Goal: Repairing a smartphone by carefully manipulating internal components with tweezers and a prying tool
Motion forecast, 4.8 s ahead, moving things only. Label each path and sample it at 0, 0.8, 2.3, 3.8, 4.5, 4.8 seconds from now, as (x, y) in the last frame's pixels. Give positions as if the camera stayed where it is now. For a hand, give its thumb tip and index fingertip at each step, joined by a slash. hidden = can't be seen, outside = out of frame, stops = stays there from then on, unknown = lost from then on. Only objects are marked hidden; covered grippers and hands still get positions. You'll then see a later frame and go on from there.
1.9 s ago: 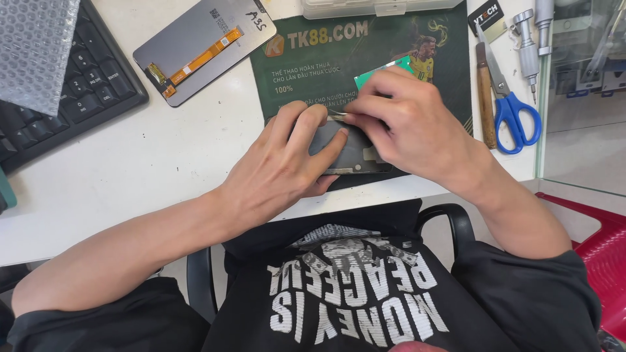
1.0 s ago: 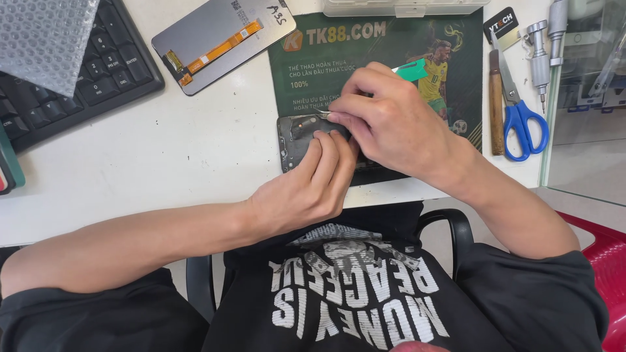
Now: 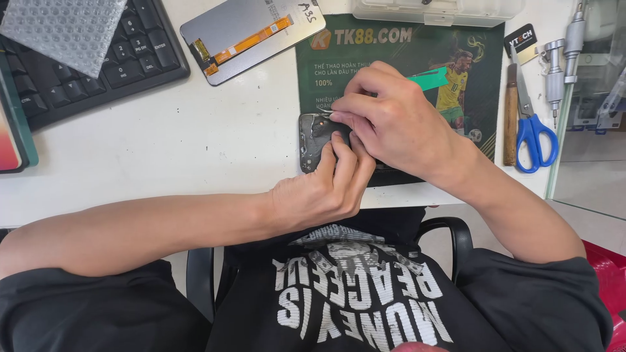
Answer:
curved metal tweezers: (333, 113) (326, 114) (393, 112) (416, 112) (398, 110) (438, 110)
left hand: (353, 167)/(353, 138) (354, 169)/(354, 138) (358, 162)/(378, 139) (355, 153)/(380, 140) (356, 157)/(380, 138) (353, 152)/(380, 138)
right hand: (337, 108)/(338, 113) (328, 112)/(336, 116) (388, 112)/(391, 110) (416, 111)/(416, 108) (394, 111)/(401, 104) (419, 112)/(424, 105)

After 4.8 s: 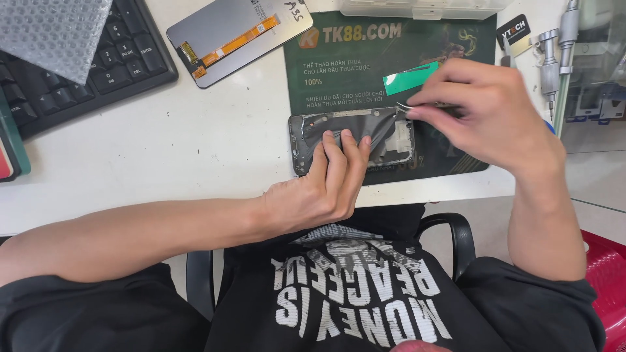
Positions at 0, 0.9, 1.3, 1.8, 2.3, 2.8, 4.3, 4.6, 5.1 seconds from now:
black smartphone frame: (351, 141) (386, 218) (390, 222) (361, 158) (355, 159) stops
curved metal tweezers: (425, 108) (484, 182) (491, 191) (416, 161) (427, 196) (422, 113) (416, 104) (419, 107) (413, 106)
left hand: (341, 153)/(367, 138) (374, 253)/(394, 243) (383, 253)/(368, 252) (373, 194)/(390, 167) (349, 161)/(380, 143) (346, 163)/(381, 143) (352, 173)/(383, 147) stops
right hand: (407, 110)/(412, 103) (397, 257)/(448, 160) (404, 267)/(461, 174) (368, 199)/(422, 141) (414, 208)/(399, 173) (403, 104)/(402, 104) (391, 100)/(392, 98) (398, 101)/(398, 102) (392, 101)/(391, 101)

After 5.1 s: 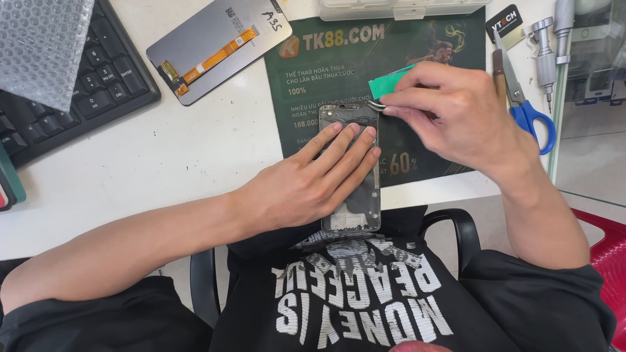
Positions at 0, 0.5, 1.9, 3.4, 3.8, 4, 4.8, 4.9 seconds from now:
curved metal tweezers: (407, 109) (403, 109) (414, 126) (412, 120) (409, 115) (412, 110) (403, 107) (403, 105)
right hand: (385, 105)/(384, 104) (386, 103)/(385, 105) (398, 112)/(396, 114) (395, 110)/(392, 111) (389, 106)/(390, 108) (389, 105)/(389, 106) (380, 102)/(381, 103) (379, 102)/(381, 102)

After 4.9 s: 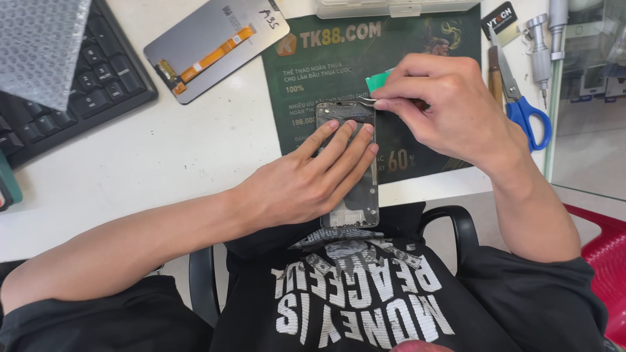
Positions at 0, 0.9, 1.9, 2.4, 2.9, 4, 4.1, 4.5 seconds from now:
black smartphone frame: (347, 164) (347, 165) (347, 165) (347, 166) (347, 166) (376, 217) (371, 210) (369, 204)
curved metal tweezers: (397, 102) (396, 98) (383, 98) (377, 101) (378, 99) (481, 234) (468, 225) (458, 219)
left hand: (347, 181)/(372, 148) (347, 181)/(373, 148) (347, 181)/(373, 147) (347, 180)/(372, 147) (348, 181)/(373, 148) (374, 245)/(411, 265) (369, 235)/(411, 255) (364, 238)/(407, 253)
right hand: (373, 99)/(375, 99) (370, 97)/(370, 97) (357, 100)/(356, 100) (350, 99)/(349, 101) (350, 99)/(350, 101) (438, 238)/(443, 198) (429, 227)/(435, 190) (407, 202)/(423, 191)

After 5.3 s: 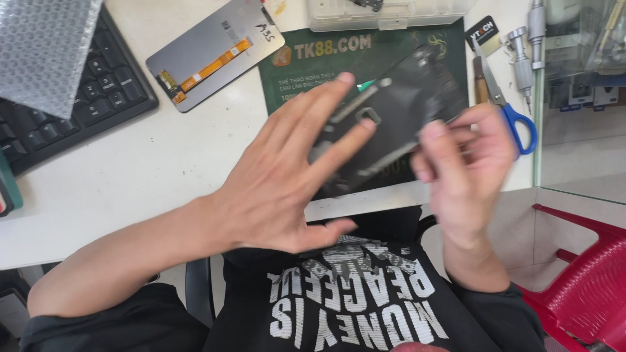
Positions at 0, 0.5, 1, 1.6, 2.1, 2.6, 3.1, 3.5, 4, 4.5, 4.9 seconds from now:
black smartphone frame: (381, 122) (333, 147) (327, 150) (326, 151) (325, 150) stops
curved metal tweezers: (460, 132) (418, 146) (418, 135) (414, 131) (416, 120) (411, 120) (412, 120) (417, 114) (405, 114) (402, 112) (400, 114)
left hand: (342, 211)/(367, 124) (322, 179)/(350, 142) (346, 179)/(348, 141) (344, 181)/(351, 143) (343, 179)/(353, 143) (342, 177)/(350, 142) (339, 177)/(351, 142) (338, 168)/(350, 142) (339, 165)/(350, 143) (343, 171)/(350, 143) (344, 173)/(349, 143)
right hand: (424, 129)/(441, 136) (422, 166)/(409, 159) (399, 128)/(400, 123) (396, 125)/(395, 122) (391, 120)/(393, 116) (389, 117)/(389, 115) (392, 113)/(389, 115) (389, 113)/(390, 114) (379, 114)/(381, 114) (377, 114)/(378, 114) (372, 115)/(375, 116)

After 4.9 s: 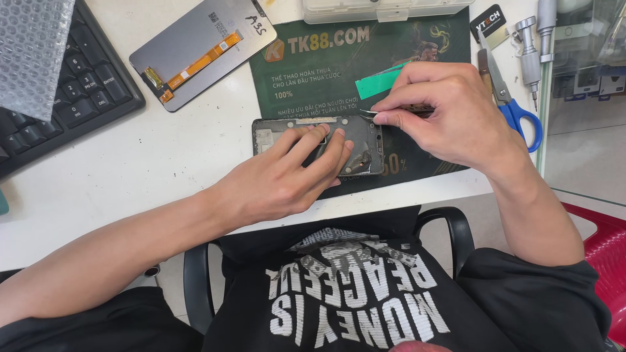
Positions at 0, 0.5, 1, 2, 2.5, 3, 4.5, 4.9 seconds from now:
curved metal tweezers: (401, 111) (401, 110) (400, 114) (398, 113) (393, 114) (384, 113) (361, 113) (354, 112)
right hand: (372, 113)/(375, 113) (377, 114)/(380, 112) (371, 117)/(374, 113) (366, 114)/(376, 117) (362, 115)/(371, 116) (354, 117)/(379, 116) (334, 115)/(355, 118) (327, 115)/(347, 116)

